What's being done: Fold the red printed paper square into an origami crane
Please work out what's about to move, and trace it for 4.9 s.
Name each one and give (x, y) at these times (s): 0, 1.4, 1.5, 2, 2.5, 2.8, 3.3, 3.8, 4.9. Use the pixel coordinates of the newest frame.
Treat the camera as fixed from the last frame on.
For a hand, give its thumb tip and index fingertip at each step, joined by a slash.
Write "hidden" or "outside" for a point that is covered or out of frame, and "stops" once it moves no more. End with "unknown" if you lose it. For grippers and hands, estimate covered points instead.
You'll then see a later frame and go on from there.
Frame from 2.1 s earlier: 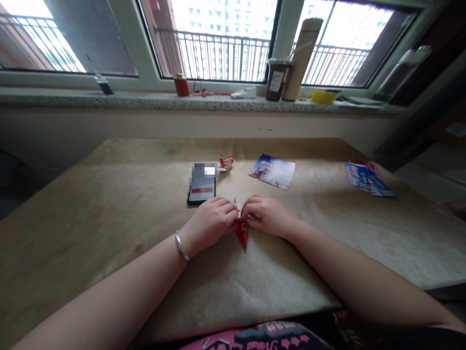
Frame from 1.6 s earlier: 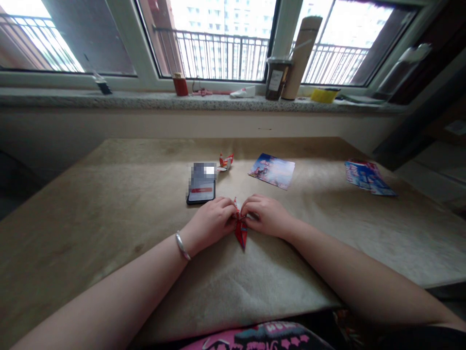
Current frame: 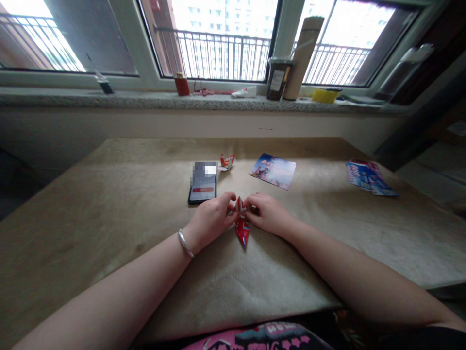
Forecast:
left hand: (237, 213)/(236, 205) (236, 221)/(246, 216) (236, 221)/(247, 215) (238, 220)/(248, 215) (237, 219)/(245, 216) (239, 218)/(245, 216) (238, 218)/(245, 217) (239, 216)/(239, 196) (237, 223)/(236, 221)
right hand: (245, 213)/(245, 214) (250, 210)/(247, 204) (250, 209)/(248, 205) (250, 209)/(248, 207) (247, 213)/(246, 211) (245, 214)/(247, 214) (246, 215)/(247, 214) (246, 216)/(245, 203) (246, 220)/(246, 218)

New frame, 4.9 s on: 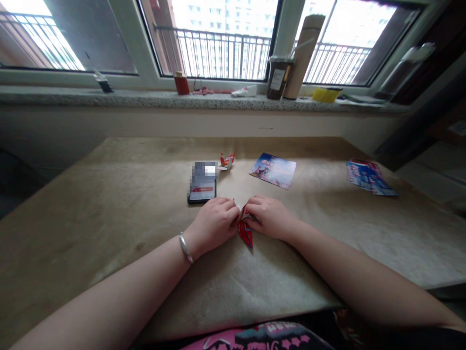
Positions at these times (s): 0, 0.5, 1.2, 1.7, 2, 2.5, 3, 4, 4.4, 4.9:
left hand: (237, 222)/(236, 220) (238, 220)/(238, 221) (237, 216)/(238, 212) (235, 221)/(246, 216) (236, 221)/(247, 218) (236, 220)/(245, 212) (235, 219)/(246, 214) stops
right hand: (246, 220)/(246, 218) (246, 219)/(244, 219) (245, 211)/(247, 214) (248, 208)/(250, 212) (248, 209)/(251, 211) (248, 208)/(249, 209) (247, 208)/(248, 206) (245, 214)/(243, 210) (245, 213)/(243, 213) (246, 215)/(243, 209)

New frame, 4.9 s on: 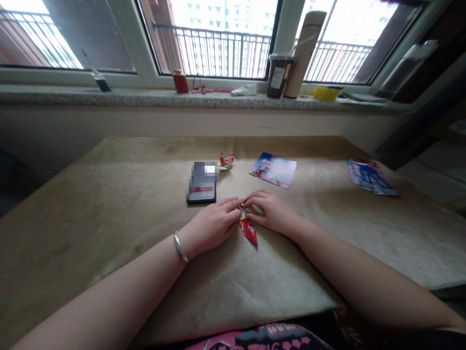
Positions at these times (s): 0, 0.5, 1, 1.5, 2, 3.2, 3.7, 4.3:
red printed origami paper: (247, 227) (248, 226) (244, 224) (243, 221) (243, 215) (239, 215) (243, 223) (242, 210)
left hand: (235, 221)/(245, 217) (238, 223)/(240, 215) (239, 222)/(241, 215) (239, 223)/(242, 216) (235, 221)/(240, 213) (226, 215)/(235, 216) (235, 228)/(239, 223) (234, 215)/(239, 216)
right hand: (246, 216)/(243, 209) (246, 219)/(246, 214) (246, 222)/(245, 218) (245, 221)/(243, 215) (244, 220)/(244, 217) (248, 217)/(246, 219) (250, 224)/(247, 223) (247, 216)/(243, 214)

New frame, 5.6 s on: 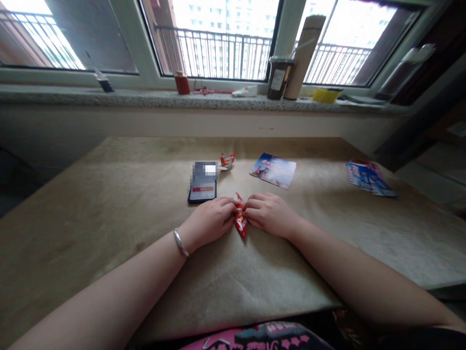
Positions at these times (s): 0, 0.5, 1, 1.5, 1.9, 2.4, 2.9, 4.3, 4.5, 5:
red printed origami paper: (240, 217) (242, 214) (242, 212) (242, 210) (242, 209) (241, 206) stops
right hand: (245, 218)/(245, 217) (248, 215)/(245, 217) (245, 217)/(246, 215) (245, 216)/(246, 216) (245, 216)/(246, 215) (247, 211)/(247, 214) (245, 210)/(244, 211) (246, 208)/(248, 206) (246, 208)/(245, 202) (244, 213)/(247, 213)

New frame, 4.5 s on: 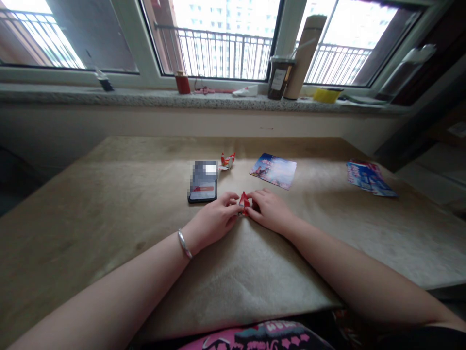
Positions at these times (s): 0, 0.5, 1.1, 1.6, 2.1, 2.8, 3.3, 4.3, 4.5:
red printed origami paper: (244, 203) (244, 205) (244, 205) (244, 205) (245, 205) (247, 211) stops
left hand: (235, 216)/(246, 212) (237, 217)/(245, 212) (235, 220)/(243, 218) (236, 220)/(243, 217) (235, 221)/(244, 217) (238, 222)/(248, 218) (237, 219)/(245, 217) (242, 219)/(239, 219) (239, 216)/(239, 217)
right hand: (246, 208)/(246, 202) (245, 213)/(248, 213) (246, 215)/(248, 216) (251, 216)/(245, 215) (252, 216)/(248, 217) (252, 213)/(249, 214) (248, 216)/(247, 214) stops

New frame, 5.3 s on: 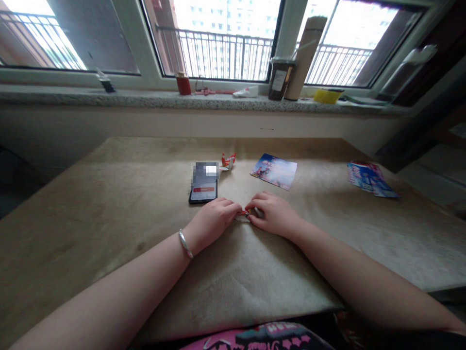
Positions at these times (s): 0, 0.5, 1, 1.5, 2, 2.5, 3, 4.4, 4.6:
left hand: (236, 214)/(239, 217) (241, 216)/(240, 215) (243, 219)/(241, 220) (239, 219)/(243, 218) (239, 218)/(241, 218) (240, 219)/(241, 219) (242, 218)/(238, 220) stops
right hand: (250, 217)/(247, 212) (251, 217)/(250, 216) stops

